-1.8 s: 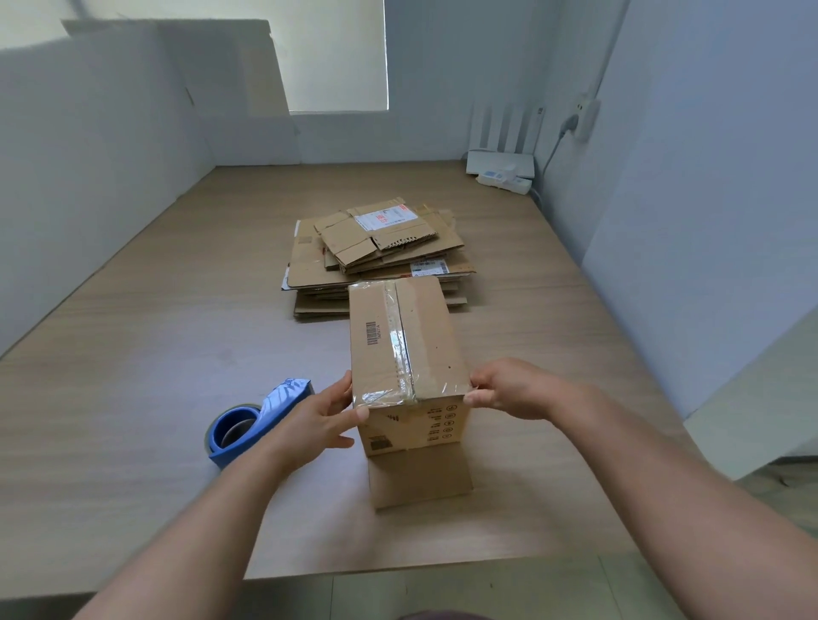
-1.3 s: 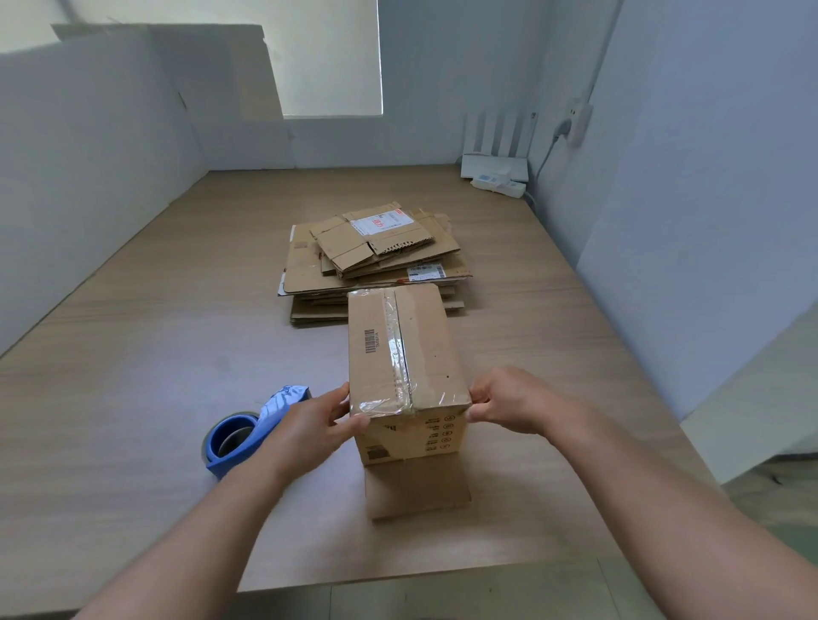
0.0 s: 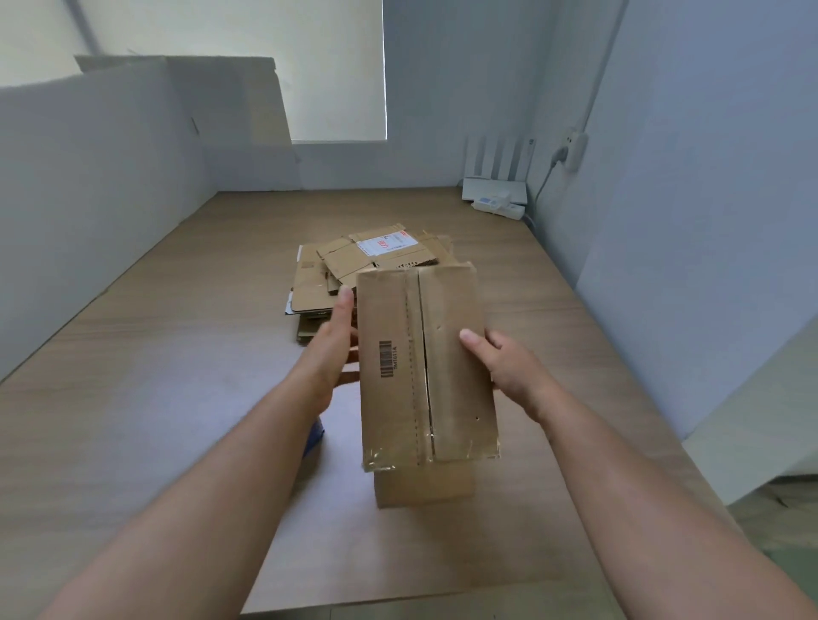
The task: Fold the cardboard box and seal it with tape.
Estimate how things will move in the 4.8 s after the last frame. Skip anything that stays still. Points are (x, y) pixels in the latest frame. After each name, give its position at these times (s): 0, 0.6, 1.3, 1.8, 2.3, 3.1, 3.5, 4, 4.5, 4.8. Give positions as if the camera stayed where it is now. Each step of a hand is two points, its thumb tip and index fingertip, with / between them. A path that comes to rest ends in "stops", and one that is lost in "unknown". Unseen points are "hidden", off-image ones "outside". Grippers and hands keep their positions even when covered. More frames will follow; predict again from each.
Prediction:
large cardboard box: (424, 377) (427, 363) (423, 369) (400, 373) (228, 379) outside outside outside outside outside
left hand: (346, 283)/(384, 326) (367, 379)/(377, 356) (448, 378)/(379, 370) (356, 387)/(364, 390) (117, 448)/(132, 467) outside outside outside outside outside
right hand: (461, 330)/(456, 324) (501, 312)/(475, 337) (486, 350)/(489, 377) (478, 325)/(475, 367) (287, 310)/(308, 349) outside outside outside outside outside

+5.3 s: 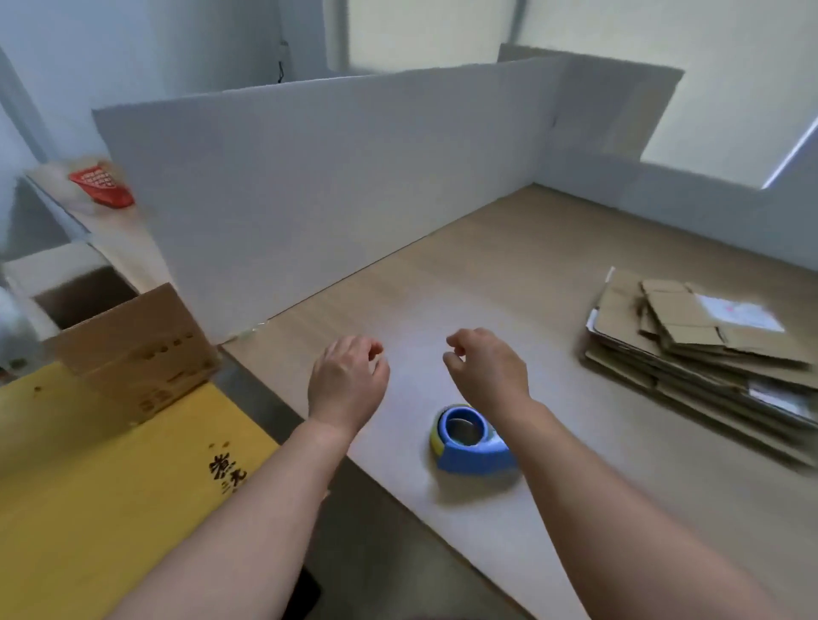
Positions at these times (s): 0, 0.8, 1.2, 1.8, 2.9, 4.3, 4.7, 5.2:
small cardboard box with white label: (722, 320) (722, 320) (727, 312) (735, 338) (719, 469) (716, 448) (711, 455) (645, 454)
left hand: (378, 350)/(375, 346) (728, 350)/(703, 315) (705, 341)/(667, 300) (692, 365)/(661, 332) (709, 437)/(667, 418) (716, 416)/(684, 371) (700, 423)/(671, 380) (635, 427)/(607, 390)
right hand: (453, 345)/(448, 333) (816, 389)/(805, 378) (779, 361)/(815, 336) (779, 393)/(812, 370) (794, 448)/(777, 444) (780, 447)/(777, 423) (772, 448)/(769, 424) (702, 447)/(696, 427)

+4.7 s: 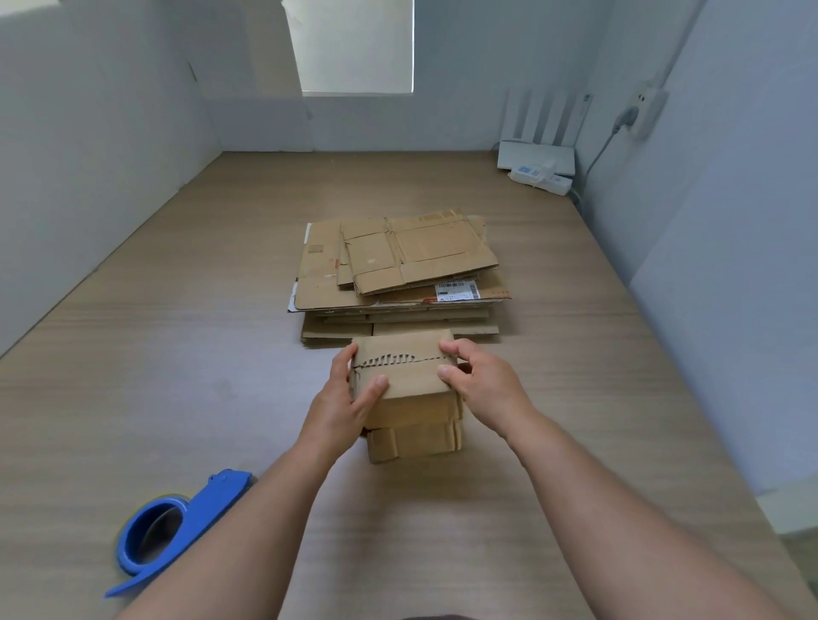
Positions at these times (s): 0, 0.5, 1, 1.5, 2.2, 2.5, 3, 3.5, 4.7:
small cardboard box with white label: (408, 394) (364, 422) (398, 420) (391, 421) (391, 419) (406, 430) (392, 439) (398, 428) (397, 438)
blue tape dispenser: (182, 529) (182, 529) (182, 529) (214, 520) (279, 399) (352, 410) (351, 405) (319, 407) (335, 406)
left hand: (383, 374)/(356, 339) (338, 408)/(312, 378) (366, 408)/(348, 369) (228, 463)/(173, 475) (283, 416)/(261, 406) (349, 435)/(343, 407) (350, 431)/(341, 400) (355, 406)/(322, 399) (369, 400)/(333, 391)
right hand: (441, 364)/(438, 339) (397, 392)/(395, 370) (430, 420)/(428, 386) (426, 415)/(425, 385) (428, 413)/(426, 383) (424, 414)/(424, 384) (400, 389)/(400, 375) (452, 392)/(447, 396) (444, 389)/(448, 411)

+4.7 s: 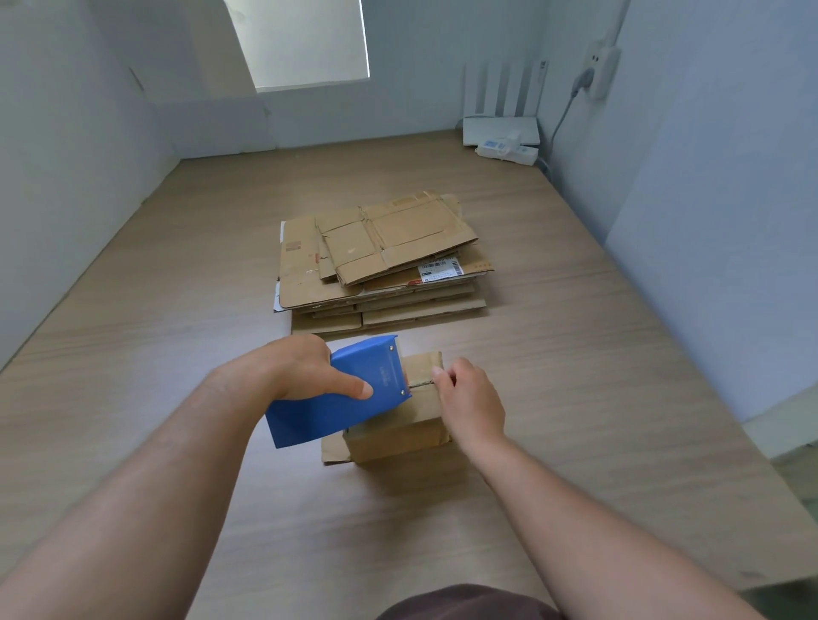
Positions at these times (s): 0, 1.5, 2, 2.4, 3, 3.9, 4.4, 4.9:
small cardboard box with white label: (401, 418) (384, 410) (381, 413) (377, 415) (375, 414) (379, 411) (379, 413) (401, 421)
blue tape dispenser: (337, 394) (205, 410) (211, 429) (203, 434) (212, 426) (237, 441) stops
left hand: (370, 384)/(333, 380) (247, 399)/(218, 415) (249, 419)/(224, 438) (237, 424)/(219, 446) (232, 410)/(217, 413) (329, 397)/(303, 384) (327, 397)/(303, 387) (395, 447)/(362, 413)
right hand: (441, 364)/(448, 385) (423, 364)/(434, 380) (419, 364)/(430, 380) (415, 365)/(426, 380) (413, 369)/(424, 383) (411, 366)/(421, 383) (401, 374)/(416, 388) (403, 346)/(425, 335)

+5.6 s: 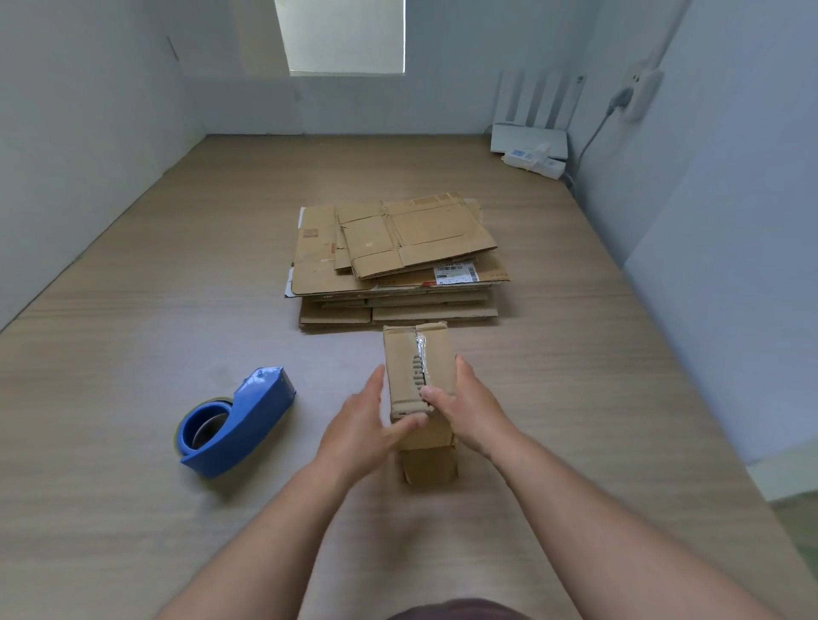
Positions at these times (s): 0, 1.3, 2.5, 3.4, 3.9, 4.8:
blue tape dispenser: (236, 422) (339, 374) (250, 414) (301, 421) (320, 425) (269, 434)
left hand: (421, 410)/(384, 361) (341, 397)/(342, 366) (269, 421)/(262, 414) (337, 411)/(297, 410) (354, 413)/(315, 404) (274, 424)/(261, 405)
right hand: (421, 386)/(437, 368) (418, 383)/(451, 341) (478, 375)/(478, 389) (458, 397)/(462, 406) (454, 387)/(467, 409) (454, 387)/(464, 408)

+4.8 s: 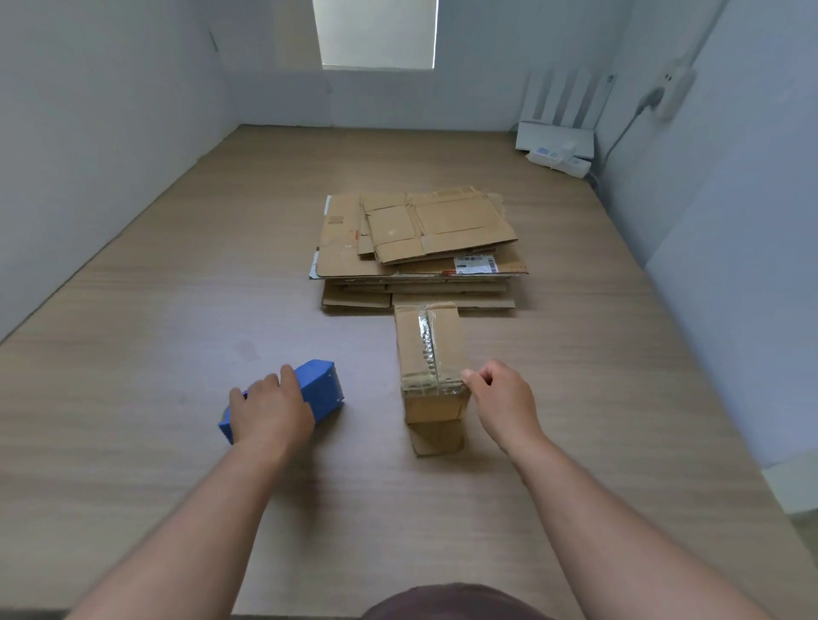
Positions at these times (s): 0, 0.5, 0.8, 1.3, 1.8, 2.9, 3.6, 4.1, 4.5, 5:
small cardboard box with white label: (431, 373) (433, 373) (434, 371) (437, 371) (437, 370) (436, 370) (444, 383) (461, 376) (441, 376) (436, 371)
left hand: (296, 394)/(284, 375) (420, 369)/(418, 365) (413, 359)/(413, 385) (431, 376)/(402, 367) (406, 375)/(406, 377) (402, 380)/(399, 393) (428, 340)/(403, 306) (449, 365)/(429, 378) (356, 358)/(326, 346) (312, 421)/(276, 408)
right hand: (468, 368)/(478, 389) (468, 365)/(477, 386) (445, 356)/(466, 377) (445, 378)/(471, 368) (467, 378)/(478, 384) (462, 392)/(474, 393) (500, 355)/(493, 351) (470, 352)/(486, 361) (446, 350)/(473, 329) (442, 347)/(462, 321)

